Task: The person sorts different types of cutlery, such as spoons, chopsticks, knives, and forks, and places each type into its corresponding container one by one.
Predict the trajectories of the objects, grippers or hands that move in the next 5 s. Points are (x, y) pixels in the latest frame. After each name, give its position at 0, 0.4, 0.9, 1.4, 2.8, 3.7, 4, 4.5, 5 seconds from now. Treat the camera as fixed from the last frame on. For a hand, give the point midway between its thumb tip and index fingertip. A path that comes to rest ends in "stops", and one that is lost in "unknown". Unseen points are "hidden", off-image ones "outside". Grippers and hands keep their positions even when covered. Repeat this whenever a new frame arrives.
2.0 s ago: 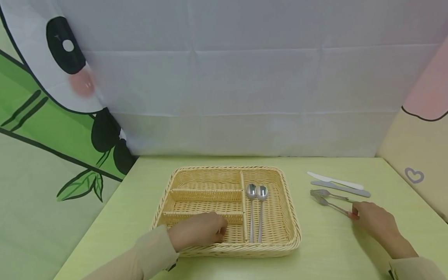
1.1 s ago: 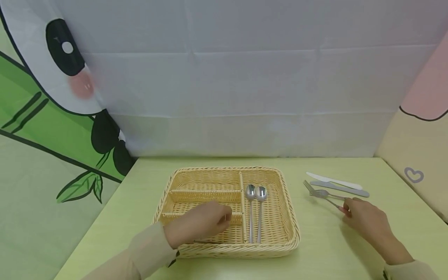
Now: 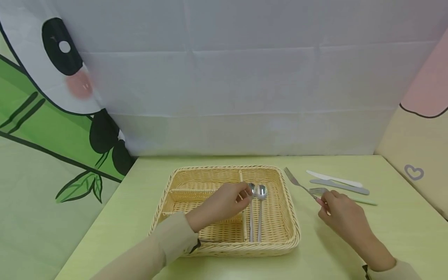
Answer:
pink-handled fork: (309, 192) (302, 190) (292, 188) (284, 187) (277, 184) (265, 182) (256, 178) (242, 171) (230, 172)
left hand: (246, 198) (252, 194) (263, 191) (271, 189) (270, 183) (257, 175) (250, 171) (239, 165) (231, 172)
right hand: (317, 206) (309, 204) (299, 203) (292, 203) (278, 204) (278, 203) (286, 201) (301, 198) (315, 197)

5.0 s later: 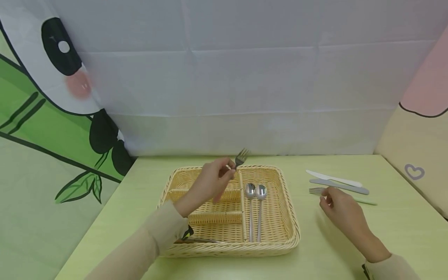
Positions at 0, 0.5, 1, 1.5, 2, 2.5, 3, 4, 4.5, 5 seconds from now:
pink-handled fork: (230, 172) (221, 185) (214, 196) (212, 202) (210, 207) (208, 210) (209, 211) (209, 212) hidden hidden
green-handled fork: (343, 197) (343, 197) (343, 197) (343, 197) (343, 197) (341, 196) (342, 199) (340, 196) (338, 193) (332, 190)
left hand: (230, 172) (224, 186) (218, 197) (212, 204) (211, 208) (210, 208) (209, 210) (211, 209) (211, 204) (218, 200)
right hand: (315, 197) (327, 197) (333, 196) (336, 196) (337, 196) (338, 198) (344, 201) (346, 201) (341, 201) (334, 200)

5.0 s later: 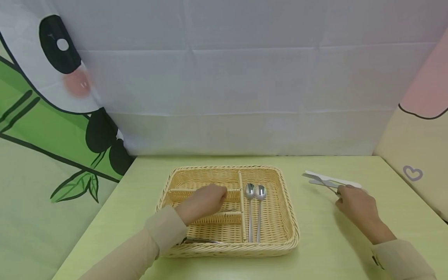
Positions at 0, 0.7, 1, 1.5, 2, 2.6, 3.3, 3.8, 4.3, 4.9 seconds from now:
green-handled fork: (332, 190) (318, 187) (312, 186) (302, 185) (291, 185) (281, 185) (278, 186) (275, 186) (271, 180) (255, 171)
left hand: (217, 200) (234, 190) (241, 191) (249, 189) (261, 188) (269, 185) (270, 184) (269, 183) (266, 176) (250, 165)
right hand: (334, 200) (322, 198) (315, 198) (304, 194) (294, 194) (284, 196) (279, 196) (276, 196) (275, 195) (287, 193)

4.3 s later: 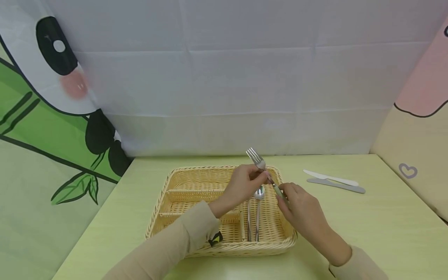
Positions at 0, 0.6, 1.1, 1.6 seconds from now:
green-handled fork: (270, 179) (254, 170) (236, 167) (228, 174)
left hand: (264, 175) (248, 164) (235, 161) (231, 171)
right hand: (273, 193) (285, 191) (297, 193) (309, 192)

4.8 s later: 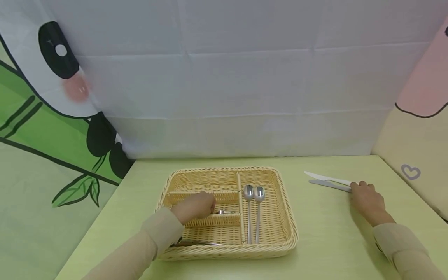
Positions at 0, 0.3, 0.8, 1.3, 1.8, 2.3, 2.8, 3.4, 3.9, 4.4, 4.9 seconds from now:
gray knife: (338, 187) (338, 188) (338, 188) (337, 186) (335, 183) (325, 179) (313, 177) (293, 175) (281, 176) (274, 177) (271, 177)
left hand: (204, 208) (205, 208) (204, 206) (210, 201) (216, 195) (222, 190) (230, 188) (239, 185) (247, 180) (254, 177) (254, 174)
right hand: (347, 192) (347, 193) (348, 195) (349, 196) (344, 196) (333, 192) (321, 189) (303, 186) (291, 186) (284, 187) (281, 188)

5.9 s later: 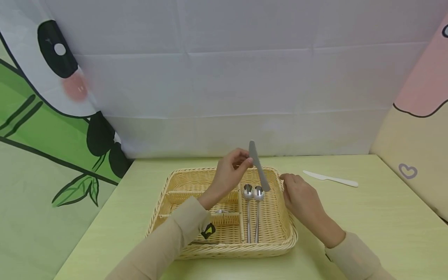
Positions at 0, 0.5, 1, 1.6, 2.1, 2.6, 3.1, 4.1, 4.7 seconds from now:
gray knife: (258, 166) (239, 157) (221, 161) (209, 173) (206, 180) (206, 185) (206, 189) hidden hidden
left hand: (246, 159) (232, 151) (221, 159) (213, 171) (210, 180) (211, 184) stops
right hand: (277, 181) (289, 181) (304, 181) (319, 182) (327, 186) (333, 185) (337, 186) (341, 185) (342, 188)

